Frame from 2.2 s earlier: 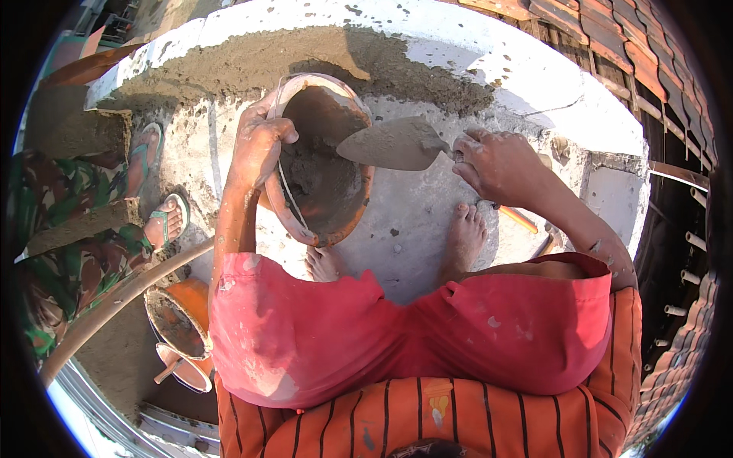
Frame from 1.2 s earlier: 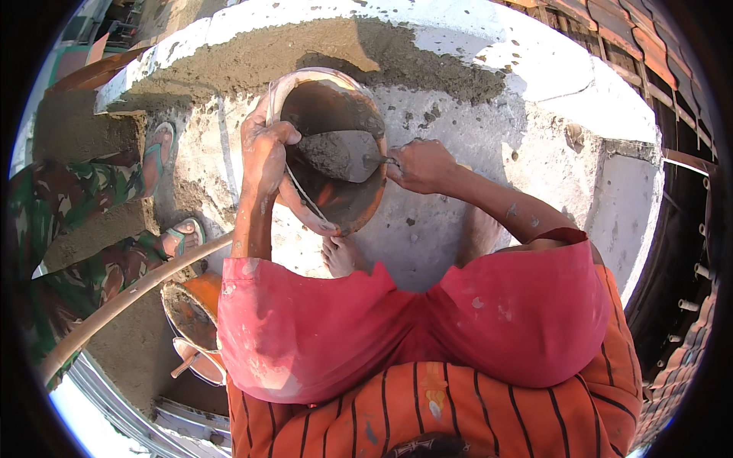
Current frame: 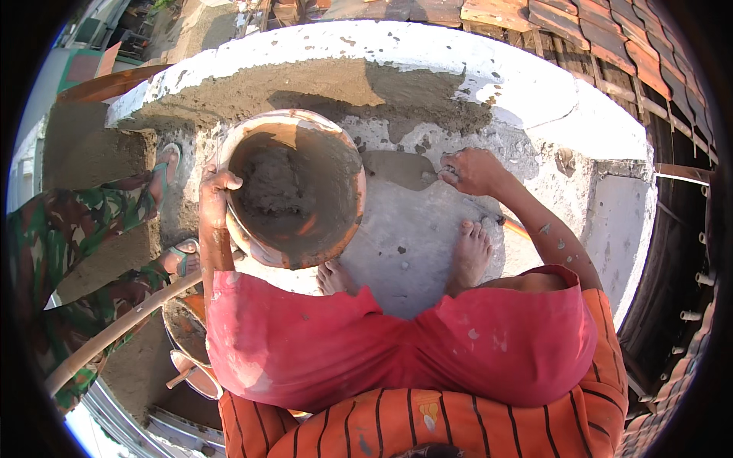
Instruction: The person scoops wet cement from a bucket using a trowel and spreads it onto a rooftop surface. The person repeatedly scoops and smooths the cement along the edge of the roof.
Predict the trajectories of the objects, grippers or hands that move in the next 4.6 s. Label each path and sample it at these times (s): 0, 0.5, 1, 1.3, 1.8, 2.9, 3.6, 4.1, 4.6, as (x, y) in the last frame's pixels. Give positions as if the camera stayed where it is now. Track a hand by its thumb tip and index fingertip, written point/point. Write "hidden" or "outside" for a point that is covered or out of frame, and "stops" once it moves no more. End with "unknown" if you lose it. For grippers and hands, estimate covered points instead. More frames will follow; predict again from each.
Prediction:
orange cement bucket: (292, 189) (297, 186) (293, 187) (296, 185) (292, 181) (282, 185) (301, 199) (319, 199) (314, 191)
wooden-handled trowel: (403, 169) (414, 126) (421, 141) (407, 161) (362, 120) (428, 281) (310, 150) (352, 197) (339, 188)
left hand: (233, 182)/(232, 185) (244, 175)/(247, 138) (238, 171)/(242, 146) (240, 171)/(245, 143) (234, 166)/(236, 149) (221, 174)/(222, 164) (272, 179)/(279, 138) (312, 182)/(310, 176) (279, 176)/(284, 134)
right hand: (449, 173)/(452, 164) (453, 135)/(459, 123) (509, 168)/(516, 147) (497, 172)/(504, 174) (415, 134)/(424, 126) (507, 237)/(509, 221) (375, 184)/(369, 165) (385, 207)/(395, 197) (390, 206)/(394, 195)

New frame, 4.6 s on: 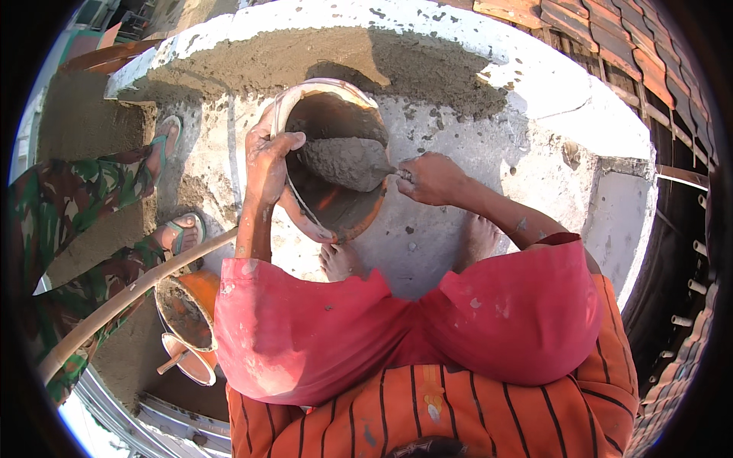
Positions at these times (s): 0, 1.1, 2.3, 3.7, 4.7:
orange cement bucket: (330, 160) (304, 152) (304, 153) (294, 154) (291, 156)
wooden-handled trowel: (349, 163) (434, 123) (476, 178) (510, 189) (453, 122)
left hand: (295, 141)/(300, 100) (245, 127)/(251, 115) (246, 133)/(254, 116) (233, 139)/(239, 121) (226, 140)/(229, 131)
right hand: (401, 183)/(405, 172) (488, 144)/(490, 132) (564, 178)/(562, 171) (591, 203)/(596, 180) (495, 137)/(497, 126)

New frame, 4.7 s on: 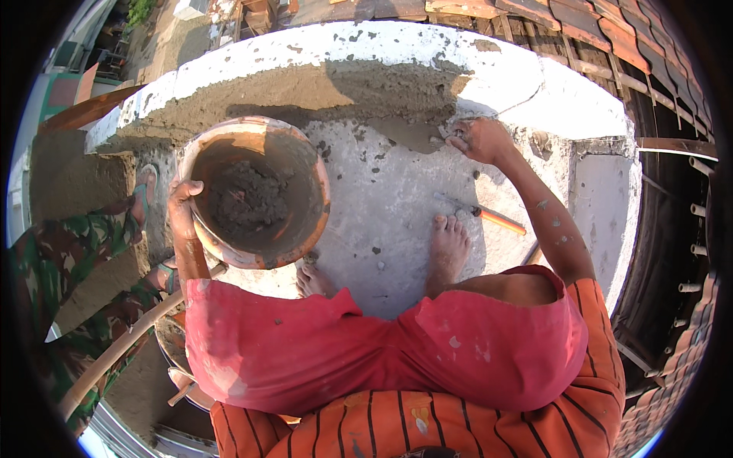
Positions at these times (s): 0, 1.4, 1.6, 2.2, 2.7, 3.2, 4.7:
orange cement bucket: (255, 192) (256, 192) (253, 194) (258, 195) (259, 202) (257, 201) (275, 210)
wooden-handled trowel: (410, 134) (613, 74) (437, 162) (384, 132) (279, 226) (272, 184) (300, 216)
left hand: (193, 186)/(196, 176) (196, 190)/(201, 181) (192, 190)/(198, 183) (199, 189)/(203, 186) (206, 183)/(209, 163) (223, 171)/(231, 148) (251, 195)/(256, 150)
right hand: (455, 143)/(457, 130) (632, 145)/(618, 142) (489, 175)/(498, 163) (428, 142)/(436, 133) (324, 218)/(336, 230) (328, 211)/(310, 192) (336, 231)/(342, 218)

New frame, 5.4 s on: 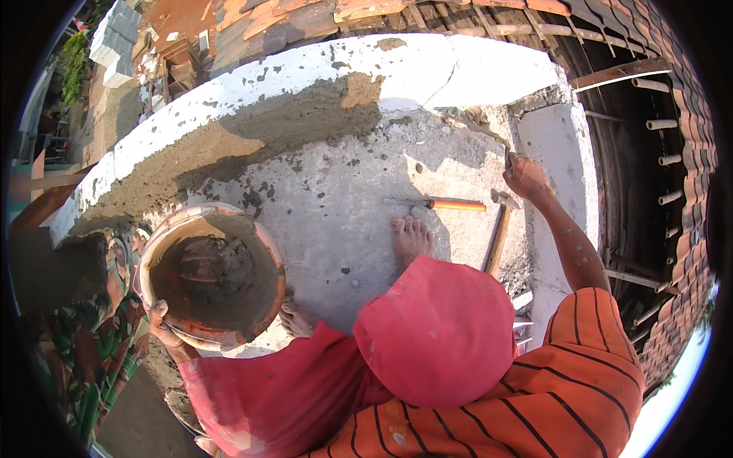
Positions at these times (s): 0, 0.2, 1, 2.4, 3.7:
orange cement bucket: (213, 276) (211, 274) (218, 265) (234, 259) (211, 266)
wooden-handled trowel: (487, 131) (492, 132) (432, 121) (273, 233) (468, 98)
left hand: (159, 303)/(162, 289) (156, 296)/(157, 272) (164, 285)/(166, 283) (206, 238)/(200, 209) (152, 274)/(154, 253)
right hand: (505, 172)/(509, 163) (499, 184)/(504, 180) (469, 152)/(473, 148) (308, 228)/(322, 214) (513, 116)/(519, 125)

